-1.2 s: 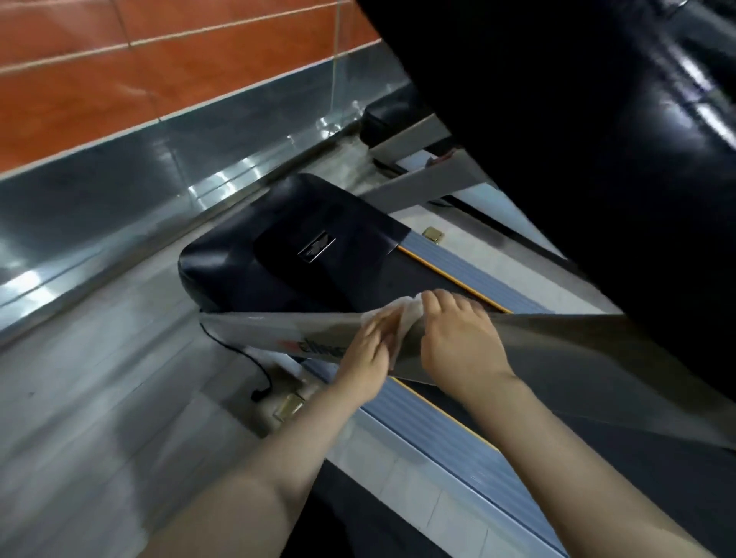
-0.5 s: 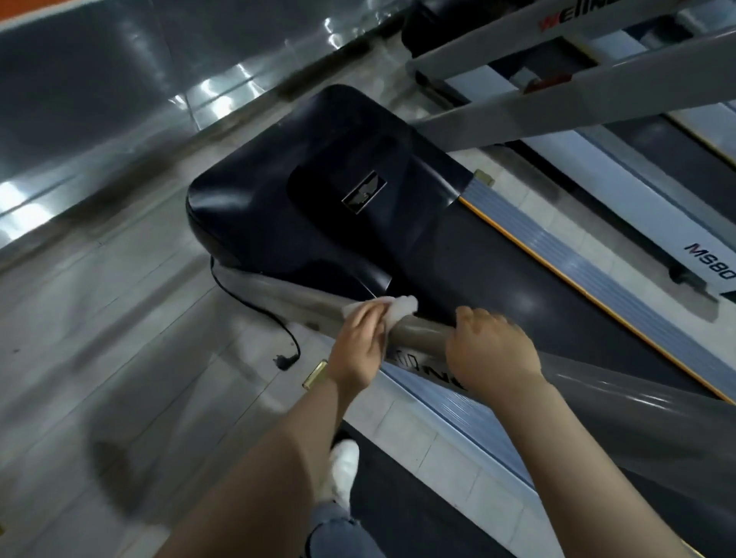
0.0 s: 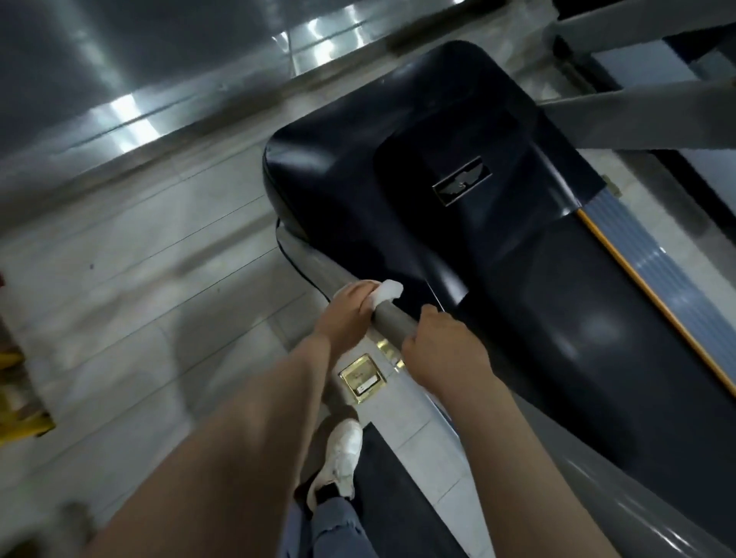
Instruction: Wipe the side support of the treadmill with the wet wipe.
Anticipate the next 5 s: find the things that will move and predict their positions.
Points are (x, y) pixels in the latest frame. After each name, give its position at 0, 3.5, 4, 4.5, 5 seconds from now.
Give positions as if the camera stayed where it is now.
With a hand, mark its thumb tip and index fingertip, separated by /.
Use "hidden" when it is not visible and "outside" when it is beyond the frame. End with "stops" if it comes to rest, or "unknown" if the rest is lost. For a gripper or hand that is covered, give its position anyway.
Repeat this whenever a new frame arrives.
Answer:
white wet wipe: (384, 292) (299, 269) (280, 243) (338, 294) (428, 379)
left hand: (369, 293)/(381, 290) (301, 265)/(317, 259) (293, 249)/(305, 242) (362, 329)/(361, 297) (410, 371)/(429, 367)
right hand: (414, 333)/(423, 320) (370, 284)/(375, 310) (372, 283)/(381, 306) (343, 295)/(357, 303) (471, 427)/(467, 399)

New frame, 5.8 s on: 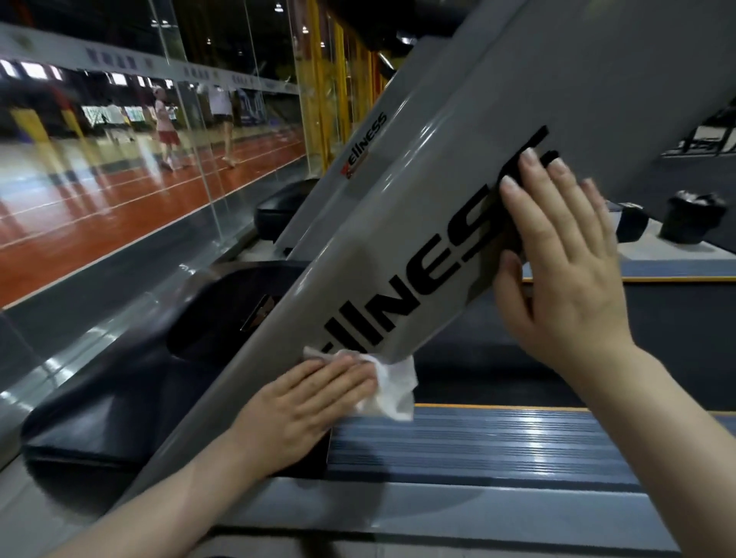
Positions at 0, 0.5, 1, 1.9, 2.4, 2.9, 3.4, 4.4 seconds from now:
white wet wipe: (377, 382) (404, 312) (581, 187) (546, 133) outside outside (677, 19) outside
left hand: (326, 396)/(366, 365) (371, 342)/(398, 293) (527, 228)/(566, 160) (430, 78)/(457, 75) (387, 98)/(429, 138) (423, 101)/(427, 151) outside outside
right hand: (518, 245)/(519, 176) (540, 247)/(513, 186) (671, 203)/(713, 98) (576, 150)/(592, 102) (643, 28)/outside outside (589, 126)/(637, 21) outside

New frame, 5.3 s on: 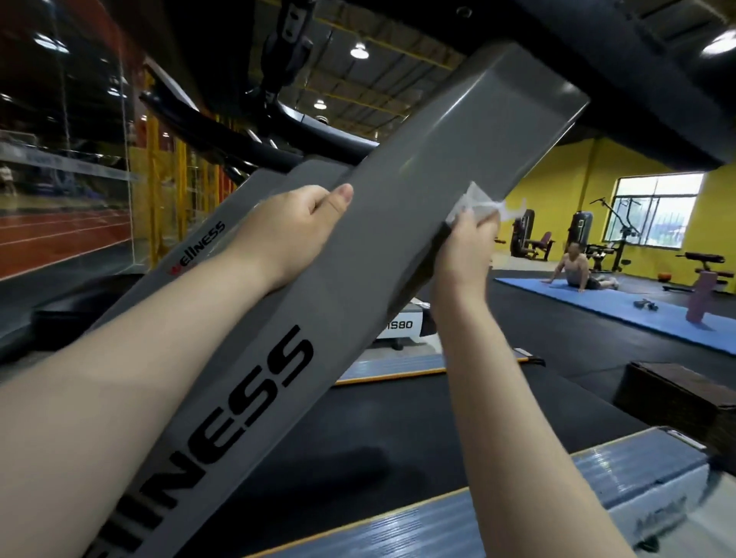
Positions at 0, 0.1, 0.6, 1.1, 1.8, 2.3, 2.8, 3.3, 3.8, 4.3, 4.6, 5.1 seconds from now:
white wet wipe: (477, 207) (447, 253) (312, 401) outside outside outside outside outside outside outside outside outside
left hand: (346, 180)/(338, 217) (347, 182)/(334, 218) (118, 380)/(138, 351) outside outside outside outside outside outside outside outside outside
right hand: (475, 209)/(475, 204) (425, 257)/(419, 249) (290, 401)/(276, 398) outside outside outside outside outside outside outside outside outside

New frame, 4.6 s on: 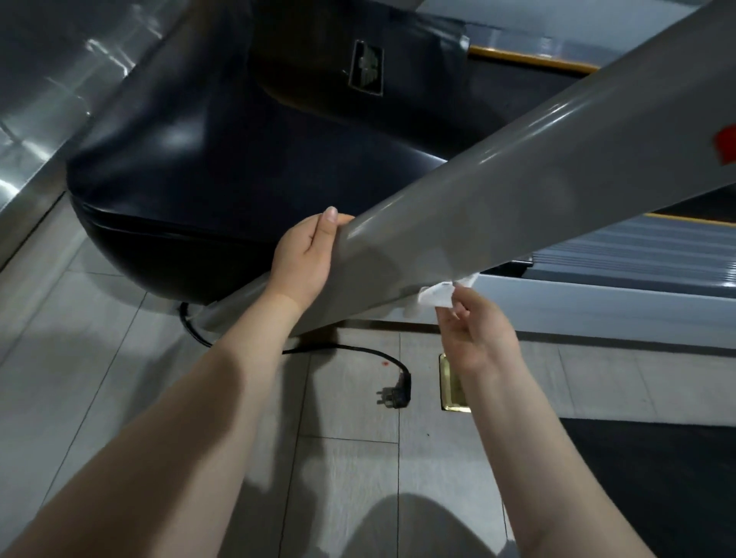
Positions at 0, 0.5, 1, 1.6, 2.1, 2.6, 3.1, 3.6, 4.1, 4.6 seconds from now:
white wet wipe: (444, 293) (444, 287) (382, 329) (401, 301) (458, 273) (484, 325) (514, 328) (542, 266) (551, 207) (575, 245)
left hand: (327, 207)/(354, 218) (321, 206)/(352, 223) (320, 213)/(352, 227) (318, 215)/(341, 226) (406, 329)/(411, 294) (451, 341)/(467, 310) (500, 313)/(512, 275) (496, 281)/(499, 239) (489, 290)/(499, 239) (527, 265)/(526, 234)
right hand: (447, 289)/(446, 283) (445, 306)/(428, 289) (392, 343)/(372, 331) (431, 328)/(403, 308) (471, 311)/(445, 283) (519, 338)/(488, 328) (549, 342)/(517, 328) (551, 310)/(539, 273) (538, 227)/(527, 208) (565, 275)/(552, 261)

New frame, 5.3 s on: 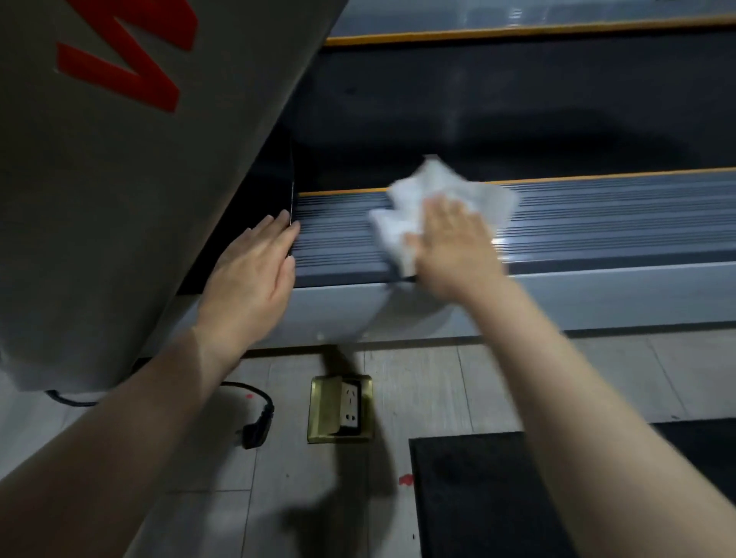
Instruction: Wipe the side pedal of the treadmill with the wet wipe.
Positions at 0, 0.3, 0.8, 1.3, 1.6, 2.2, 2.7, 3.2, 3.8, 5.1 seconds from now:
white wet wipe: (440, 211) (361, 217) (429, 232) (364, 341) (372, 348) (424, 312) (471, 284) (494, 314) (546, 231) (547, 214)
white wet wipe: hidden hidden hidden hidden hidden hidden hidden hidden (437, 287) (496, 398)
left hand: (288, 255)/(293, 225) (291, 257)/(296, 230) (289, 255)/(291, 230) (293, 250)/(298, 225) (293, 251)/(297, 225) (286, 255)/(297, 228) (287, 258)/(299, 230) (304, 257)/(306, 227) (496, 193)/(494, 176) (490, 367)/(503, 362)
right hand: (416, 226)/(439, 195) (338, 233)/(358, 207) (400, 262)/(412, 233) (399, 356)/(368, 345) (405, 348)/(368, 343) (458, 324)/(421, 308) (500, 316)/(461, 293) (528, 341)/(491, 317) (523, 235)/(521, 208) (528, 245)/(534, 199)

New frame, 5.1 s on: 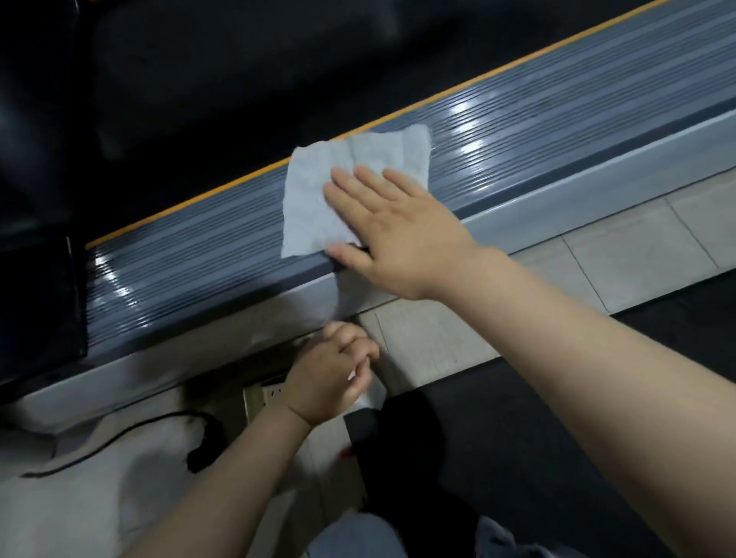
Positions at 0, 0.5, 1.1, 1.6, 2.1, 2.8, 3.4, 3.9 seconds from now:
white wet wipe: (351, 190) (384, 160) (504, 108) (393, 110) (380, 180) (357, 214) (454, 175) (619, 121)
white wet wipe: (370, 391) (365, 388) (388, 249) (449, 123) hidden hidden hidden hidden
left hand: (363, 359)/(372, 352) (353, 391)/(345, 380) (395, 216)/(390, 226) (324, 111)/(333, 101) (272, 175)/(282, 149) (288, 180)/(295, 146) (383, 159)/(388, 111) (571, 81)/(567, 32)
right hand: (332, 241)/(337, 171) (348, 212)/(370, 149) (554, 83)/(521, 119) (402, 166)/(402, 116) (373, 175)/(387, 126) (346, 213)/(356, 156) (456, 168)/(462, 115) (613, 116)/(617, 69)

